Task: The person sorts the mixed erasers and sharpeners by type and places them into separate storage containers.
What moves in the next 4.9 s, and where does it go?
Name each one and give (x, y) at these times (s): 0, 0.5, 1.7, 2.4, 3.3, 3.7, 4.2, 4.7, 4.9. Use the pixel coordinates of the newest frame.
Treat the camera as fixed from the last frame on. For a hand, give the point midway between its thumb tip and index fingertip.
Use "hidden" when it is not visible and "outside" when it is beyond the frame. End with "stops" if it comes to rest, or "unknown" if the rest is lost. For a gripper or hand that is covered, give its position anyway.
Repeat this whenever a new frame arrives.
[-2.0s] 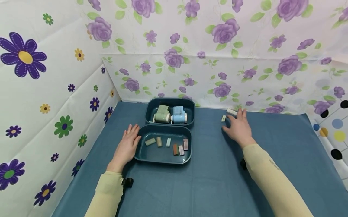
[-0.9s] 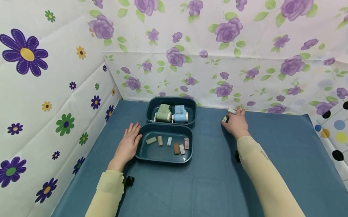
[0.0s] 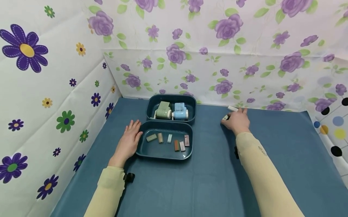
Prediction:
small pale green eraser: (225, 118) (224, 120) (177, 139) (172, 145) (172, 147) stops
right hand: (222, 118) (222, 121) (176, 139) (170, 145) (168, 144) (169, 142) (172, 137) (180, 133) (184, 131)

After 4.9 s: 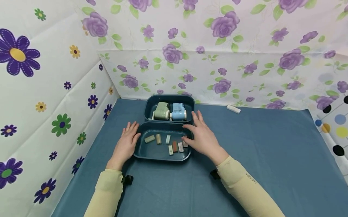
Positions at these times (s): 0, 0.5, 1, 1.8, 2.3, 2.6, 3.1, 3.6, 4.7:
right hand: (181, 132) (195, 127) (209, 125) (232, 117) (236, 113) (235, 112) (233, 114) stops

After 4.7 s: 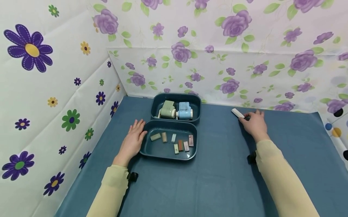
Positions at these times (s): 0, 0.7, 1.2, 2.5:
long white eraser: (238, 113) (222, 117) (203, 122) (165, 146)
right hand: (239, 117) (223, 122) (207, 127) (170, 145)

